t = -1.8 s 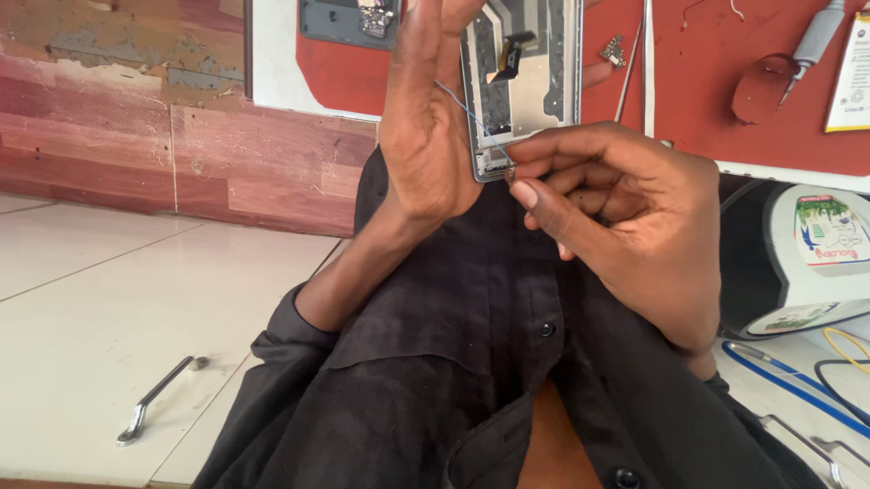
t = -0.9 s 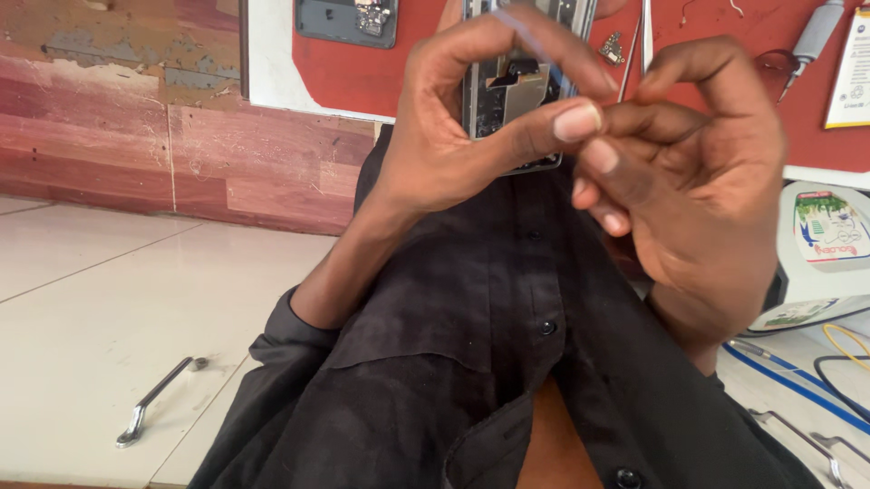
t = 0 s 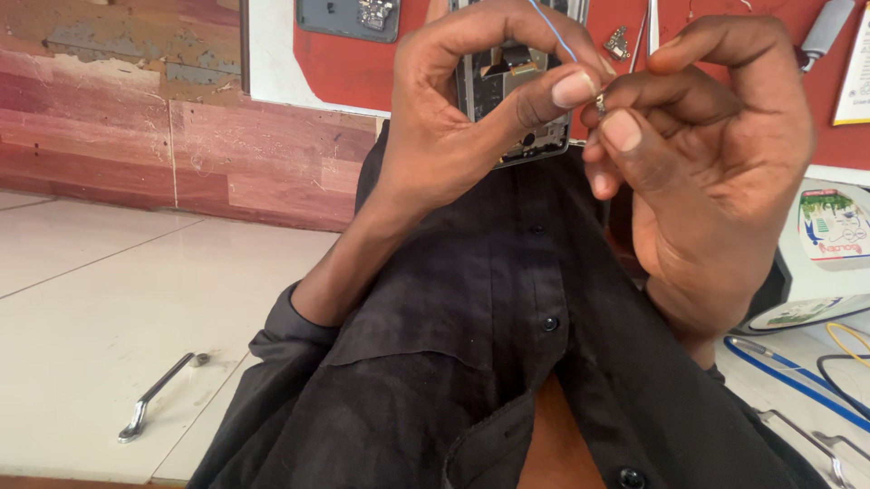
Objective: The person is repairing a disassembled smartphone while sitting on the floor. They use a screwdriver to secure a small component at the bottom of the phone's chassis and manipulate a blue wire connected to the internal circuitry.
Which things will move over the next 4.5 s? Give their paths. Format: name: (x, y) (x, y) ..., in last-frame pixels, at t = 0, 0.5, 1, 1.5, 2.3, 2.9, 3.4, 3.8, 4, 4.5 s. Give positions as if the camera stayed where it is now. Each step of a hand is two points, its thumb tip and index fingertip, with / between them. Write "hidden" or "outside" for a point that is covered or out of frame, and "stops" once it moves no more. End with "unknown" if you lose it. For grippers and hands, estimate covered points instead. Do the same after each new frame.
open smartphone chassis: (517, 65) (530, 67) (547, 70) (526, 70) (539, 75) (589, 92) (604, 110) (570, 79) (551, 69) (541, 68)
thin blue wire with small circuit board: (565, 46) (572, 49) (580, 58) (602, 72) (616, 74) (571, 76) (585, 55) (587, 43) (586, 85) (533, 84)
left hand: (582, 85)/(576, 86) (582, 89)/(581, 80) (589, 100)/(578, 106) (596, 115)/(587, 84) (593, 118)/(588, 101) (573, 124)/(576, 103) (580, 98)/(594, 95) (584, 96)/(594, 100) (592, 87)/(602, 83) (602, 95)/(605, 75)
right hand: (619, 112)/(671, 71) (639, 104)/(706, 74) (637, 114)/(711, 79) (640, 108)/(713, 74) (627, 117)/(684, 71) (640, 137)/(711, 92) (653, 132)/(693, 100) (666, 90)/(687, 84) (676, 92)/(680, 91) (677, 91)/(661, 84)

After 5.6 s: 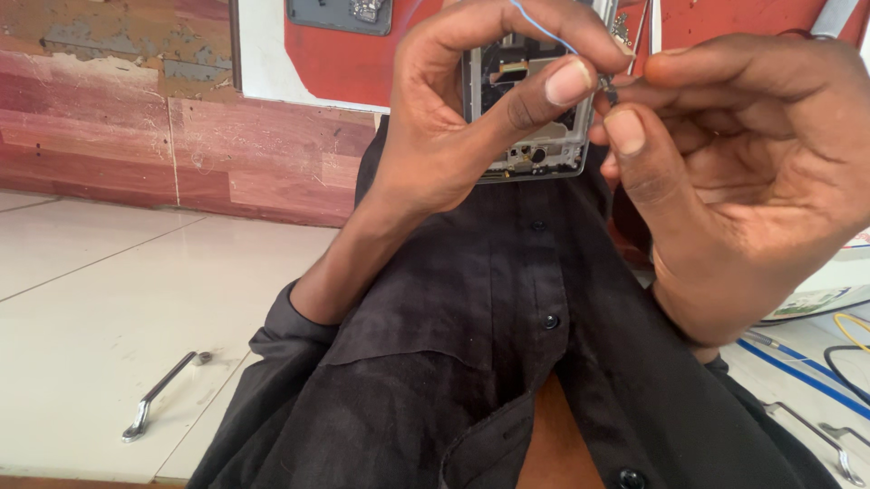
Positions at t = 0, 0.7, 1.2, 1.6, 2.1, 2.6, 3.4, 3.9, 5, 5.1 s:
open smartphone chassis: (530, 61) (558, 80) (564, 89) (526, 79) (509, 68) (516, 51) (529, 37) stops
thin blue wire with small circuit board: (564, 45) (587, 76) (594, 116) (615, 84) (599, 96) (596, 71) (505, 140) (497, 139) stops
left hand: (575, 78)/(590, 78) (575, 107)/(580, 125) (581, 109)/(578, 122) (582, 108)/(575, 115) (581, 94)/(576, 96) (551, 51)/outside (440, 31)/outside (442, 33)/(477, 24) (446, 64)/(457, 41) (440, 66)/(458, 43)
right hand: (634, 129)/(676, 99) (608, 121)/(685, 75) (580, 131)/(662, 43) (612, 120)/(652, 72) (598, 95)/(634, 59) (600, 76)/(637, 46) (522, 154)/(525, 124) (507, 149)/(512, 82) (498, 168)/(501, 78) (500, 165)/(504, 68)

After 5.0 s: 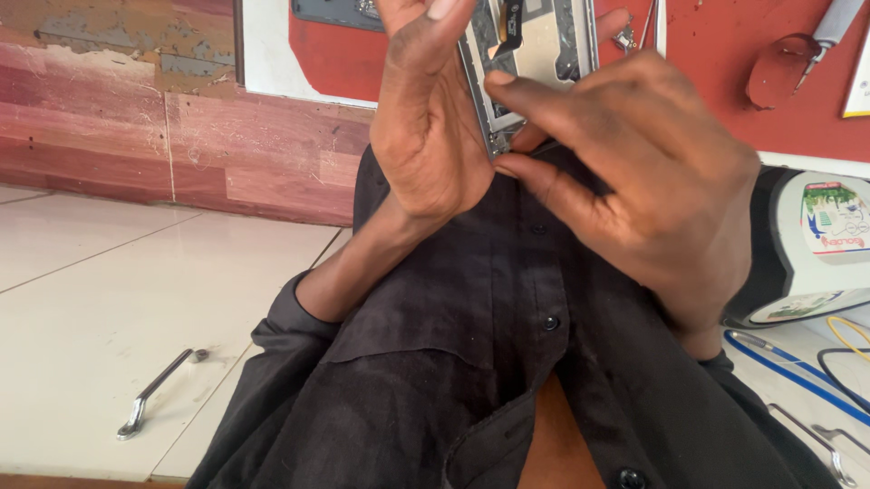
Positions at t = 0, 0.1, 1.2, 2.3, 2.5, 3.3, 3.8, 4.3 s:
open smartphone chassis: (533, 41) (532, 39) (539, 43) (510, 48) (500, 41) (441, 26) (429, 21) (458, 25)
thin blue wire with small circuit board: (500, 147) (502, 145) (502, 139) (490, 134) (482, 136) (461, 140) (452, 141) (491, 151)
left hand: (451, 66)/(463, 43) (445, 68)/(464, 45) (441, 42)/(482, 29) (462, 33)/outside (421, 6)/outside outside outside outside
right hand: (503, 171)/(510, 83) (506, 168)/(512, 72) (525, 158)/(537, 112) (513, 135)/(524, 123) (544, 134)/(561, 113) (456, 147)/(447, 132) (462, 166)/(448, 151) (519, 208)/(510, 179)

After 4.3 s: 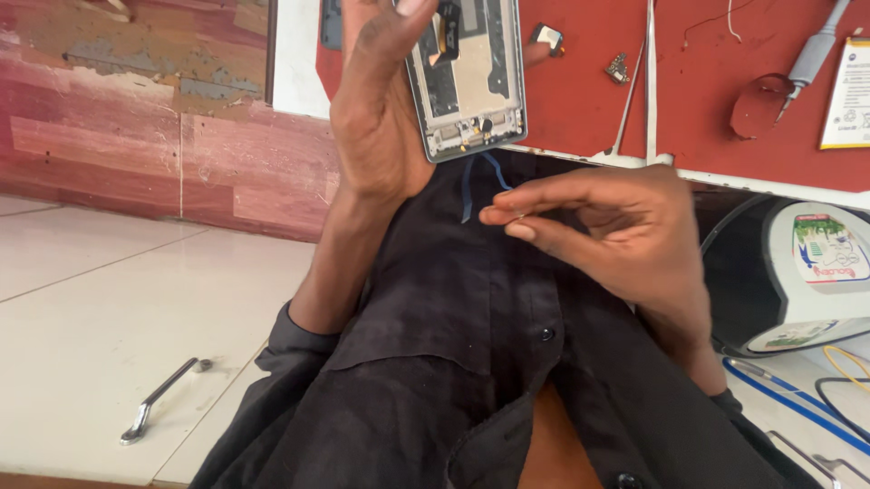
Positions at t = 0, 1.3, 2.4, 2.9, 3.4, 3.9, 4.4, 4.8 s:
open smartphone chassis: (466, 54) (513, 79) (530, 94) (527, 92) (534, 87) (528, 72) (531, 71) (538, 71)
thin blue wire with small circuit board: (495, 168) (572, 210) (607, 142) (604, 136) (603, 144) (498, 158) (519, 157) (529, 148)
left hand: (371, 19)/outside (550, 109)/(549, 39) (595, 147)/(604, 104) (581, 129)/(594, 110) (580, 123)/(594, 93) (481, 33)/outside (485, 36)/outside (484, 27)/(551, 19)
right hand: (521, 222)/(512, 195) (602, 144)/(663, 76) (616, 124)/(680, 34) (621, 133)/(620, 99) (615, 122)/(618, 101) (505, 161)/(517, 137) (502, 168)/(514, 147) (493, 171)/(509, 138)

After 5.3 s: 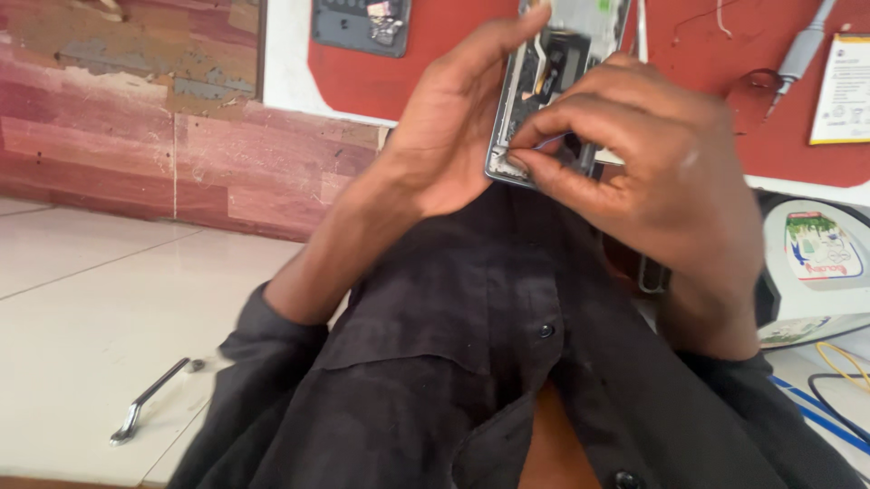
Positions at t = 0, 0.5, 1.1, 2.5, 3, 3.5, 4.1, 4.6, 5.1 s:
open smartphone chassis: (560, 65) (579, 102) (588, 105) (587, 79) (580, 75) (579, 82) (585, 89) stops
thin blue wire with small circuit board: (541, 143) (513, 182) (587, 174) (584, 128) (547, 159) (540, 169) (538, 168) (565, 174) (592, 179)
left hand: (524, 21)/(573, 49) (493, 173)/(572, 65) (510, 187)/(555, 37) (568, 144)/(567, 150) (530, 149)/(603, 49) (514, 173)/(594, 53) (521, 177)/(595, 65) (532, 179)/(600, 58) (532, 194)/(597, 79)
right hand: (528, 162)/(536, 133) (517, 194)/(533, 166) (555, 164)/(554, 144) (596, 137)/(604, 118) (556, 170)/(570, 147) (556, 177)/(563, 157) (546, 179)/(556, 158) (548, 171)/(551, 147) (552, 169)/(559, 138)

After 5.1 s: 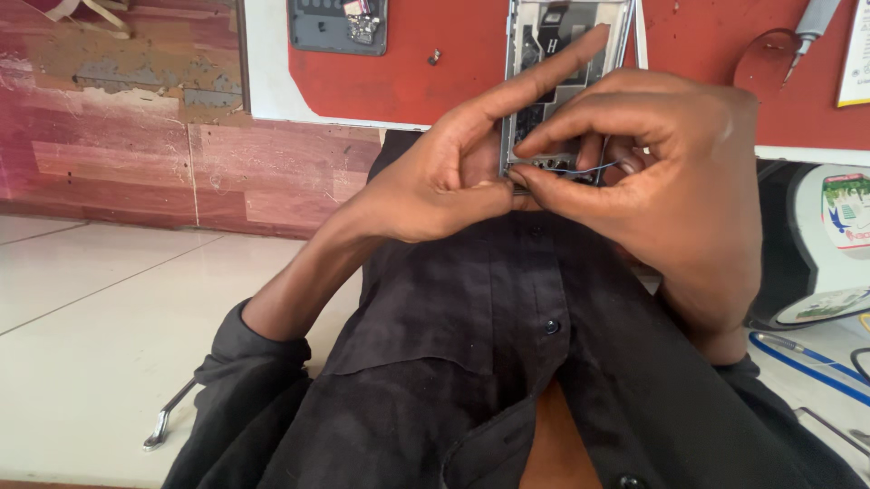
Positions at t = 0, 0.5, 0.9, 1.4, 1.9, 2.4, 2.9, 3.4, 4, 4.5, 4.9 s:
open smartphone chassis: (561, 71) (554, 62) (549, 68) (549, 67) (548, 64) (536, 71) (521, 61) (512, 59) (504, 63) (522, 71) (527, 78)
thin blue wire with small circuit board: (571, 171) (570, 166) (575, 168) (577, 165) (575, 159) (551, 165) (549, 150) (523, 147) (523, 150) (548, 143) (534, 131)
left hand: (514, 189)/(571, 63) (504, 168)/(546, 38) (510, 159)/(541, 22) (499, 179)/(542, 23) (509, 182)/(542, 26) (497, 185)/(523, 16) (501, 177)/(516, 21) (507, 157)/(512, 19) (502, 158)/(520, 32) (528, 156)/(557, 88) (529, 148)/(556, 93)
right hand: (528, 163)/(532, 130) (529, 149)/(557, 94) (516, 166)/(619, 8) (512, 163)/outside (508, 155)/outside (522, 165)/(561, 107) (527, 146)/(563, 126) (522, 149)/(547, 130) (521, 137)/(550, 139) (547, 144)/(575, 137) (539, 141)/(556, 118)

